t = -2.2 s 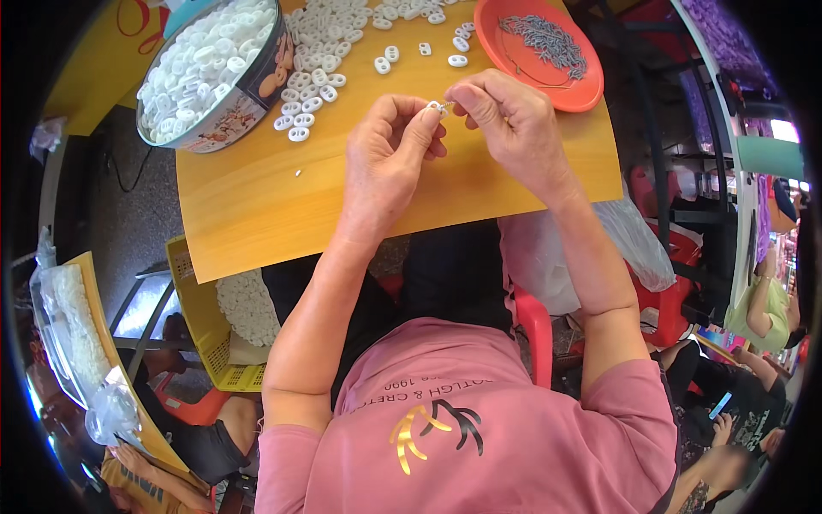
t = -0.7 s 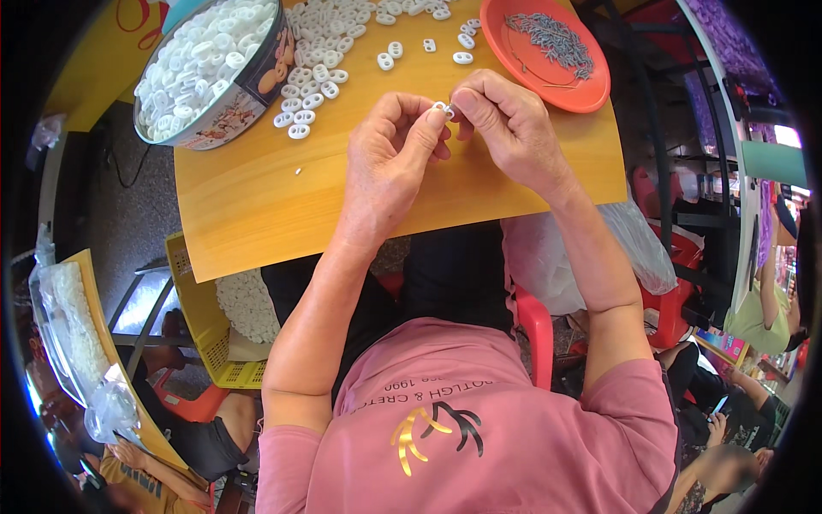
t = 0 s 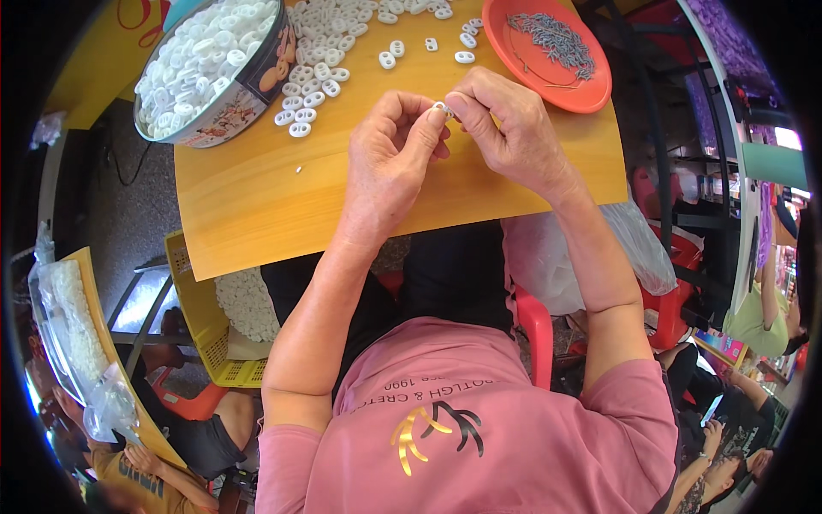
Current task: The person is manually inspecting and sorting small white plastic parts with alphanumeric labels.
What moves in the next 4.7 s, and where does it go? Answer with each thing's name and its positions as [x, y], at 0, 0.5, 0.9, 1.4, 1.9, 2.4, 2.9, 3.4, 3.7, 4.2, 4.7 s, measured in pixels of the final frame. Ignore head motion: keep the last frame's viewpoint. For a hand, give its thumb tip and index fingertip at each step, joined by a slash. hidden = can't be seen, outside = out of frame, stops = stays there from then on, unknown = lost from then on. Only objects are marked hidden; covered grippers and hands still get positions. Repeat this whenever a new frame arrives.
small white plastic insert: hidden [450, 112] [442, 108] [439, 108] [439, 111] [432, 105] [388, 110] [400, 123] [402, 123] [398, 120] [405, 119]
white oval plastic shell: [387, 59] [387, 59] [387, 59] [387, 59] [387, 59] [387, 59] [394, 64] [397, 76] [401, 76] [421, 100] [420, 105]
small metal pin: [450, 113] [458, 118] [450, 106] hidden hidden hidden [394, 102] [408, 116] [411, 116] [404, 114] [413, 119]
right hand: [453, 102]/[466, 105] [458, 110]/[468, 110] [459, 106]/[467, 96] [449, 107]/[460, 104] [446, 110]/[460, 112] [443, 101]/[457, 108] [412, 47]/[390, 38] [422, 72]/[399, 63] [405, 80]/[389, 70] [436, 100]/[421, 87] [431, 109]/[419, 91]

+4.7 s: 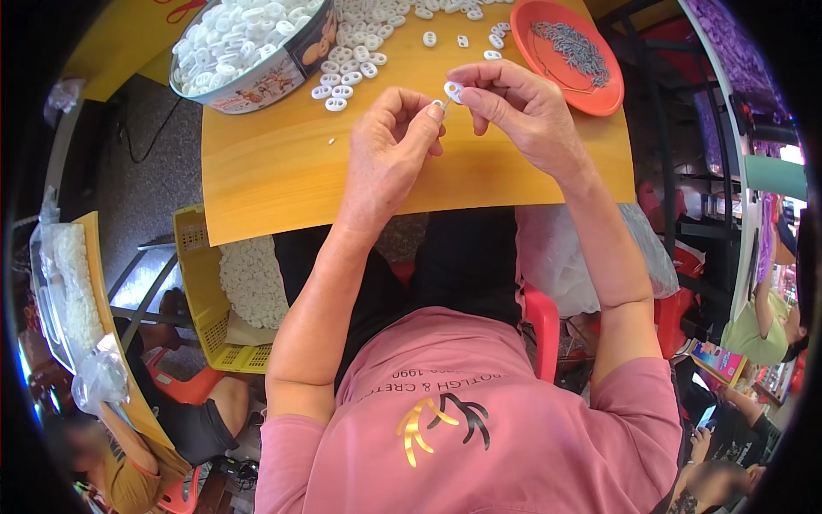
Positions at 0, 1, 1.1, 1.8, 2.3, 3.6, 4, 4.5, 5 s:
small white plastic insert: [438, 104] [444, 108] [444, 107] [446, 103] [434, 101] [437, 101] [428, 98] [434, 103] [399, 117]
white oval plastic shell: [455, 91] hidden hidden [457, 92] [457, 93] [448, 94] [437, 92] [436, 103] [400, 116]
left hand: [439, 107]/[436, 115] [447, 110]/[440, 118] [447, 110]/[441, 118] [446, 107]/[440, 112] [435, 105]/[432, 107] [439, 103]/[437, 111] [429, 102]/[429, 107] [434, 108]/[450, 91] [401, 124]/[426, 111]
right hand: [465, 95]/[453, 80] [467, 108]/[465, 99] [467, 108]/[466, 99] [465, 101]/[471, 99] [473, 95]/[463, 85] [462, 100]/[454, 86] [448, 100]/[444, 88] [460, 102]/[443, 58] [428, 124]/[420, 61]

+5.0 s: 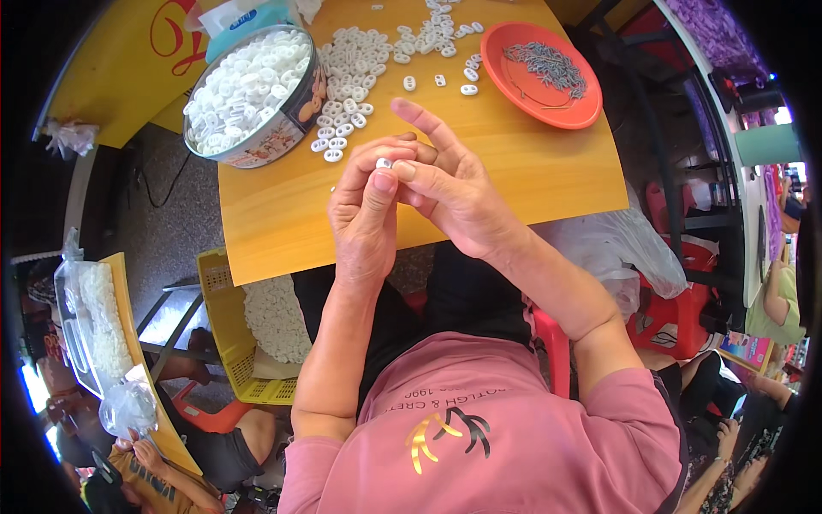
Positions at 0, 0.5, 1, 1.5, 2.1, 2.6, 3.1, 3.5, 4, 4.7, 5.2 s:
small white plastic insert: [384, 164] [296, 176] hidden hidden hidden hidden hidden hidden hidden hidden hidden
white oval plastic shell: [384, 164] [296, 176] hidden hidden hidden hidden hidden hidden hidden hidden hidden
small white plastic insert: [441, 80] [438, 82] [435, 84] [433, 87] [442, 155] [420, 144] [423, 146] [427, 143] [431, 144] [423, 140] [423, 150]
white oval plastic shell: [470, 75] [470, 75] [470, 75] [470, 75] [470, 75] [470, 75] [469, 72] [429, 86] stops
left hand: [385, 172]/[406, 157] [297, 178]/[307, 156] [229, 311]/[223, 306] [215, 295]/[206, 286] [412, 151]/[452, 163] [419, 148]/[422, 151] [416, 146]/[419, 148] [419, 147]/[421, 146] [423, 146]/[427, 148] [414, 142]/[421, 144] [427, 154]/[425, 148]
right hand: [408, 168]/[399, 109] [410, 113]/[397, 96] [439, 78]/[449, 76] [442, 82]/[443, 88] [441, 140]/[430, 142] [502, 43]/[496, 36] [485, 68]/[481, 61] [472, 44]/[469, 40] [482, 56]/[479, 53] [437, 115]/[442, 107] [441, 147]/[446, 143]

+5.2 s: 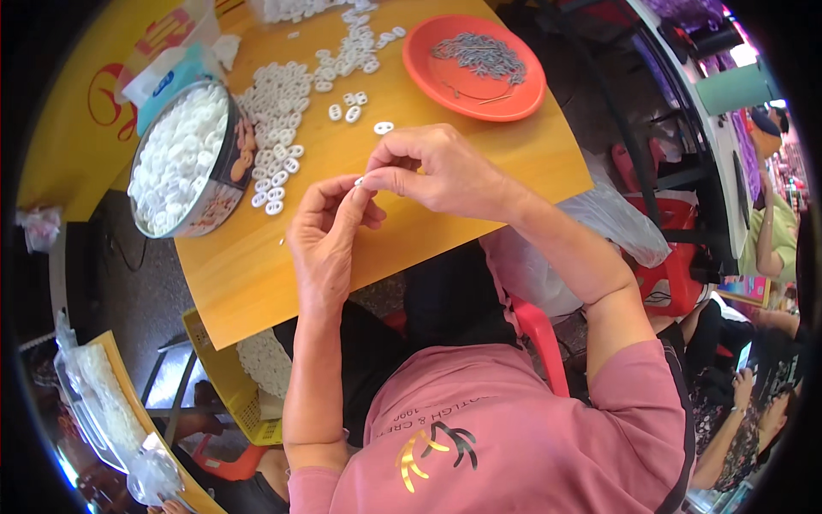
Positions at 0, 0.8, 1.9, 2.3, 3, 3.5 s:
right hand: [374, 179]/[380, 171] [463, 88]/[461, 87] [484, 57]/[470, 48] [475, 66]/[467, 61] [458, 76]/[457, 70] [456, 80]/[451, 74]

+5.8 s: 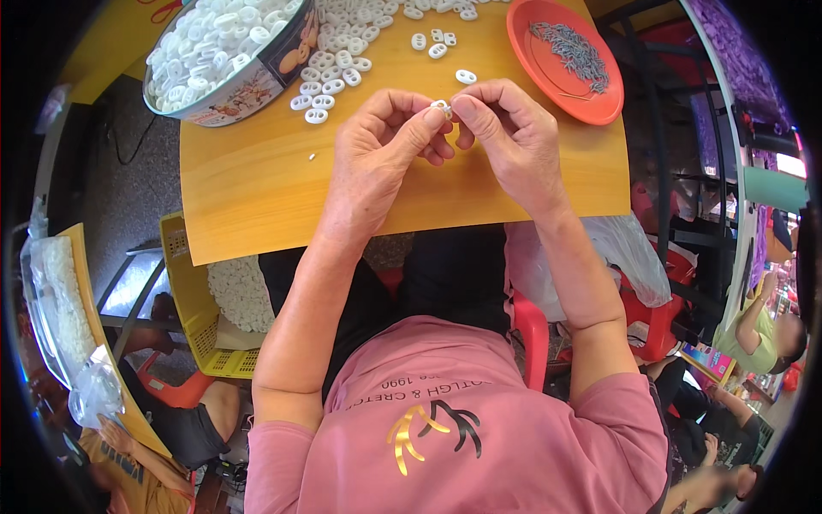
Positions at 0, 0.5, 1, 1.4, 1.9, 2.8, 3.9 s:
small white plastic insert: [441, 108] [435, 106] [442, 117] [434, 105] [433, 104] [396, 84] [435, 107]
white oval plastic shell: [465, 76] [465, 76] [465, 76] [465, 76] hidden hidden [466, 94]
small metal pin: [451, 107] [448, 106] [446, 106] [444, 105] [444, 100] [404, 77] [448, 103]
left hand: [437, 109]/[439, 112] [438, 109]/[435, 113] [444, 121]/[440, 125] [431, 107]/[431, 112] [429, 107]/[430, 107] [386, 87]/[391, 87] [433, 108]/[432, 110]
right hand: [460, 103]/[458, 104] [446, 106]/[451, 111] [455, 117]/[466, 120] [482, 79]/[484, 70] [472, 79]/[469, 73] [450, 144]/[453, 137] [486, 90]/[470, 81]

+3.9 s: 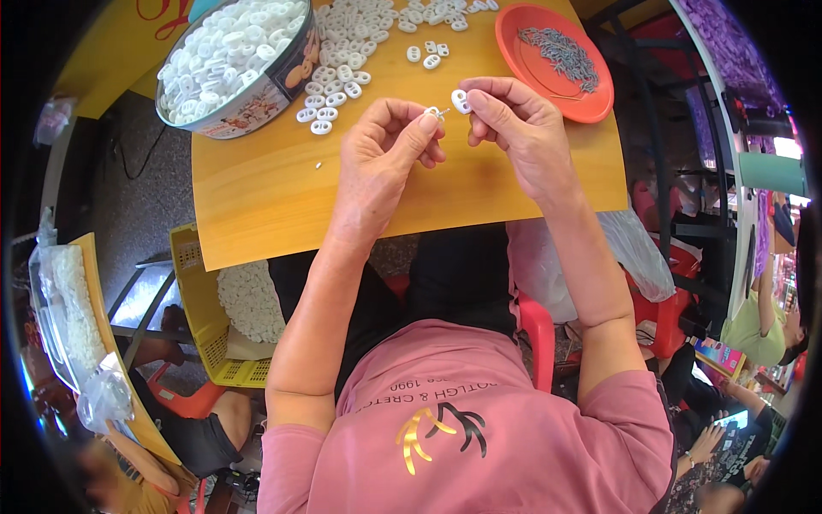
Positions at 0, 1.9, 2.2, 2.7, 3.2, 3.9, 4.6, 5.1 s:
small white plastic insert: [433, 114] [351, 195] [224, 225] hidden hidden hidden hidden hidden
white oval plastic shell: [461, 102] [350, 195] [224, 225] hidden hidden hidden hidden hidden
small white plastic insert: [443, 50] [443, 50] [443, 50] [444, 51] [451, 62] [445, 108] [432, 118] [431, 125]
left hand: [431, 116]/[430, 118] [353, 199]/[378, 169] [217, 234]/[219, 200] [194, 296]/[179, 290] [302, 182]/[305, 156] [451, 108]/[446, 97] [430, 119]/[437, 113] [432, 125]/[436, 122]
right hand: [479, 97]/[464, 89] [373, 199]/[358, 121] [404, 98]/[392, 68] [447, 54]/[450, 46] [463, 55]/[462, 64] [457, 97]/[454, 98] [486, 71]/[492, 68] [584, 49]/[588, 48]

